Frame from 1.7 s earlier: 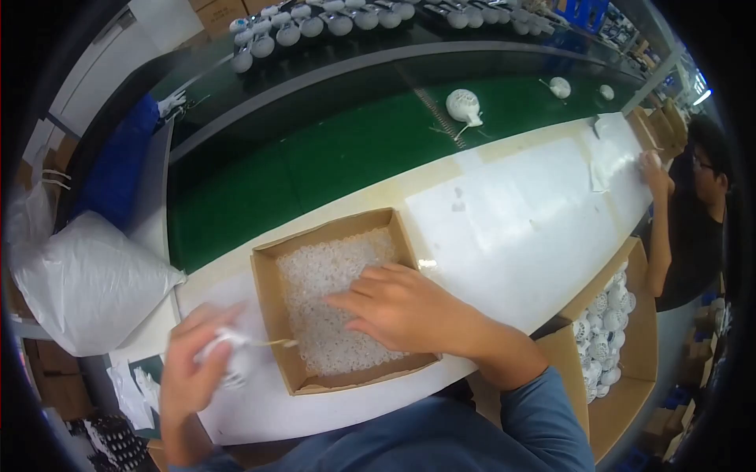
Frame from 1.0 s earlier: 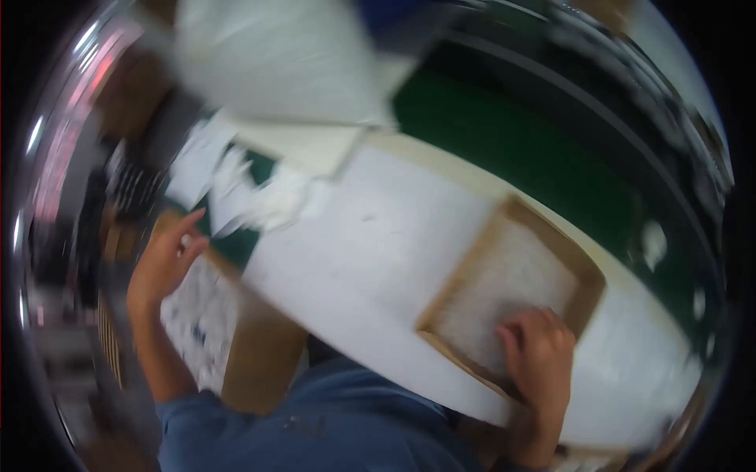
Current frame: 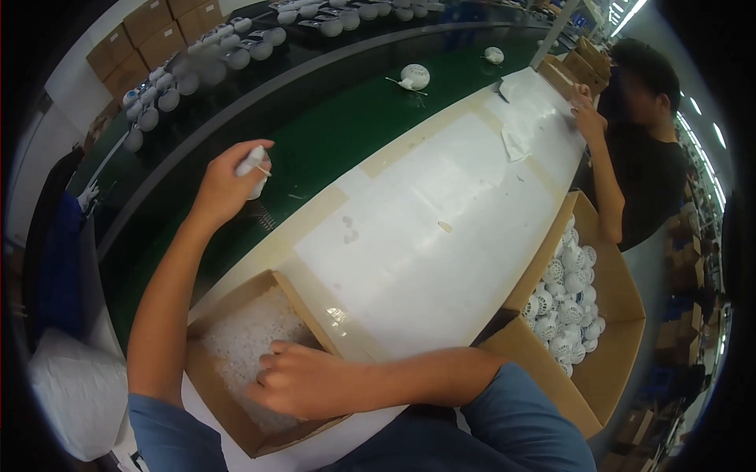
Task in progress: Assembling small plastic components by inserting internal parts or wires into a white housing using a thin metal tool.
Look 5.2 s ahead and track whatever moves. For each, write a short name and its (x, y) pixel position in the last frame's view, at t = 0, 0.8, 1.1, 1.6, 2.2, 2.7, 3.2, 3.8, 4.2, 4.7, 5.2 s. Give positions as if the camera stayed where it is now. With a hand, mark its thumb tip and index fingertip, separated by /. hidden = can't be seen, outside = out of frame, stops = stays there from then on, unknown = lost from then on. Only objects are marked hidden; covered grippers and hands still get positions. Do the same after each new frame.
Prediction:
white round fan housing with wires: (253, 171) (216, 345) (220, 351) (236, 376) (237, 385) (258, 382) (186, 331) (219, 365) (236, 359) (216, 353) (215, 351)
left hand: (266, 172)/(272, 154) (240, 322)/(235, 309) (255, 339)/(246, 302) (257, 397)/(253, 293) (242, 387)/(262, 295) (261, 340)/(281, 290) (148, 298)/(181, 247) (221, 323)/(247, 312) (243, 318)/(267, 313) (223, 313)/(246, 312) (227, 316)/(247, 314)
right hand: (284, 394)/(276, 386) (278, 332)/(268, 319) (272, 335)/(264, 318) (273, 346)/(262, 334) (280, 352)/(264, 342) (290, 335)/(275, 330) (313, 368)/(302, 362) (316, 370)/(305, 367) (313, 370)/(304, 368) (311, 380)/(305, 375) (303, 386)/(299, 381)

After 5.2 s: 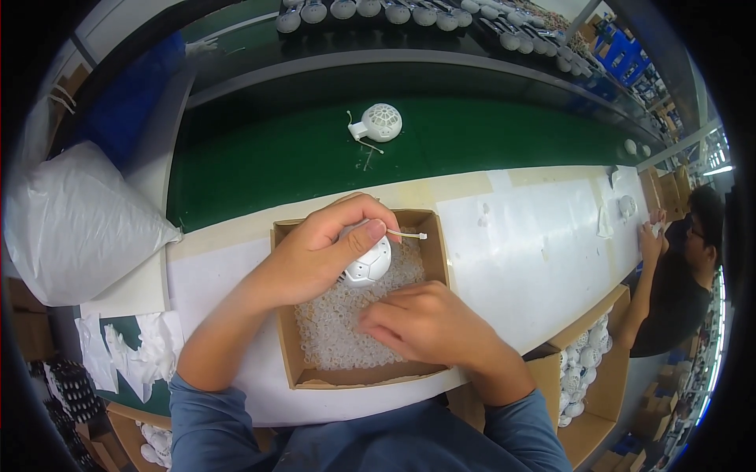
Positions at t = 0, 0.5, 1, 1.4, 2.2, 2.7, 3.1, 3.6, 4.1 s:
white round fan housing with wires: (365, 255) (363, 254) (355, 269) (347, 270) (373, 258) (378, 276) (368, 313) (292, 372) (146, 435)
left hand: (382, 227)/(392, 236) (382, 229)/(389, 239) (382, 243)/(390, 256) (376, 255)/(380, 260) (409, 298)/(407, 198) (408, 318)/(409, 197) (410, 346)/(404, 245) (314, 416)/(300, 303) (136, 438)/(126, 438)
right hand: (377, 333)/(379, 326) (378, 316)/(379, 308) (411, 263)/(411, 256) (423, 256)/(423, 243) (413, 258)/(428, 242) (412, 263)/(418, 253) (413, 285)/(422, 283) (376, 330)/(374, 313) (393, 298)/(390, 288)

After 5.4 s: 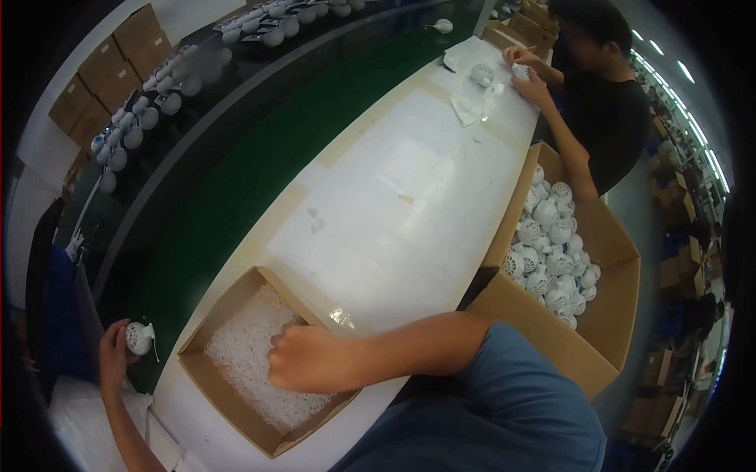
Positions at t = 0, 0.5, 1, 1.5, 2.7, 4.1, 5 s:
white round fan housing with wires: (138, 339) (140, 351) (154, 336) (244, 362) (270, 374) (211, 342) (234, 345)
left hand: (129, 337)/(126, 324) (147, 373)/(137, 334) (133, 323)/(132, 295) (227, 373)/(223, 335) (225, 389)/(235, 319) (159, 336)/(175, 305) (200, 349)/(193, 338)
right hand: (299, 370)/(300, 366) (290, 376)/(287, 373) (259, 350)/(247, 342) (249, 333)/(236, 319) (259, 363)/(244, 355) (294, 361)/(283, 353) (276, 354)/(264, 348)

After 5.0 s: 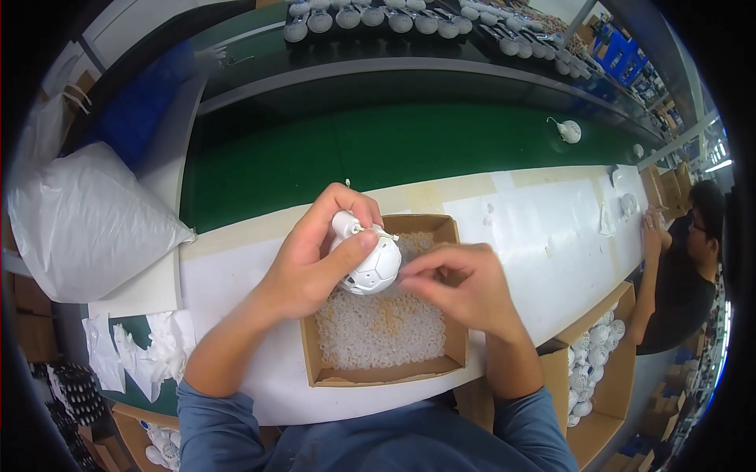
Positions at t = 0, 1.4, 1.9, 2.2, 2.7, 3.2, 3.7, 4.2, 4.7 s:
white round fan housing with wires: (367, 257) (377, 265) (391, 278) (385, 289) (392, 293) (156, 399) hidden hidden hidden
white round fan housing with wires: (569, 132) (569, 132) (569, 132) (569, 132) (569, 132) (569, 132) (569, 132) (569, 132) (472, 125)
left hand: (371, 239)/(365, 223) (400, 267)/(394, 250) (412, 290)/(417, 216) (405, 294)/(415, 211) (419, 289)/(414, 228) (133, 382)/(125, 348) outside (280, 209)/(310, 200) (401, 128)/(424, 127)
right hand: (405, 293)/(401, 281) (418, 261)/(422, 247) (423, 261)/(428, 249) (418, 269)/(422, 261) (423, 270)/(428, 265) (406, 330)/(396, 319) (390, 326)/(390, 320) (383, 334)/(384, 325) (368, 328)/(366, 314)

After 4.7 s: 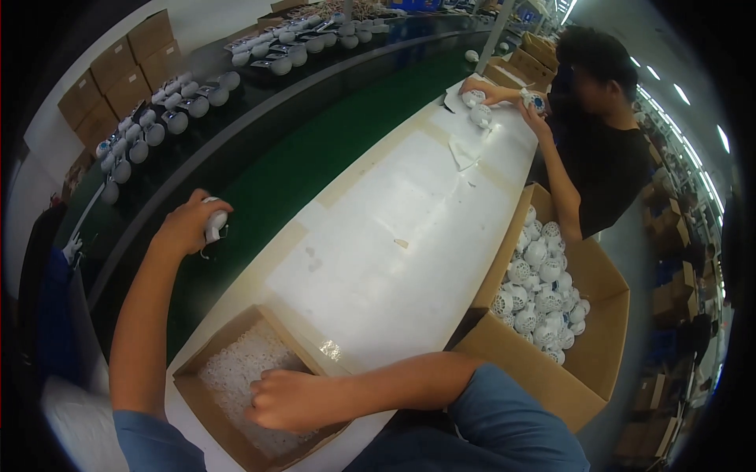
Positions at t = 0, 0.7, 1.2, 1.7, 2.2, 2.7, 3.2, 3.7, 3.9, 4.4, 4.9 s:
white round fan housing with wires: (214, 221) (220, 369) (247, 361) (245, 364) (274, 390) (292, 412) (293, 407) (286, 405) (289, 412) (260, 375) (225, 355)
left hand: (207, 236)/(224, 221) (206, 372)/(204, 347) (238, 393)/(224, 363) (252, 393)/(220, 337) (267, 410)/(230, 339) (240, 414)/(253, 343) (265, 410)/(242, 333) (298, 440)/(227, 346) (302, 442)/(241, 358) (255, 402)/(206, 335) (199, 368)/(178, 318)
right hand: (279, 417)/(270, 408) (252, 358)/(240, 348) (246, 381)/(240, 366) (248, 365)/(238, 353) (258, 384)/(247, 376) (260, 388)/(244, 387) (268, 396)/(253, 385) (272, 425)/(237, 407) (273, 425)/(242, 410) (244, 403)/(209, 363) (293, 410)/(288, 405)

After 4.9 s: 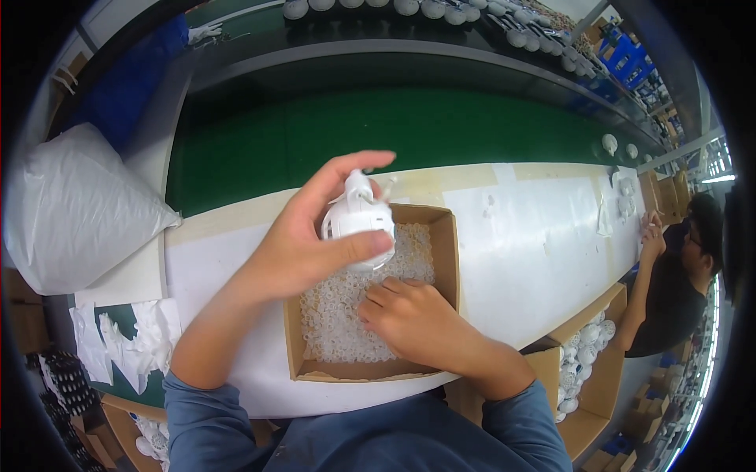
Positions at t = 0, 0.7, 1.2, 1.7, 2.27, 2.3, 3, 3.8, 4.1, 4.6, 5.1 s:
white round fan housing with wires: (359, 228) (358, 249) (370, 276) (365, 276) (362, 271) (361, 270) (361, 267) (363, 273) (366, 254) (391, 281) (382, 309)
left hand: (385, 227)/(377, 159) (393, 252)/(381, 225) (403, 282)/(400, 254) (404, 280)/(396, 253) (397, 274)/(395, 247) (396, 271)/(394, 245) (397, 274)/(392, 245) (401, 283)/(395, 253) (394, 254)/(388, 228) (401, 269)/(424, 224) (404, 266)/(424, 239)
right hand: (374, 322)/(377, 315) (404, 277)/(395, 269) (430, 243)/(422, 233) (429, 241)/(420, 232) (430, 246)/(427, 243) (429, 246)/(426, 243) (438, 254)/(438, 237) (425, 289)/(431, 272) (411, 270)/(423, 255) (425, 263)/(436, 249) (417, 271)/(435, 265)

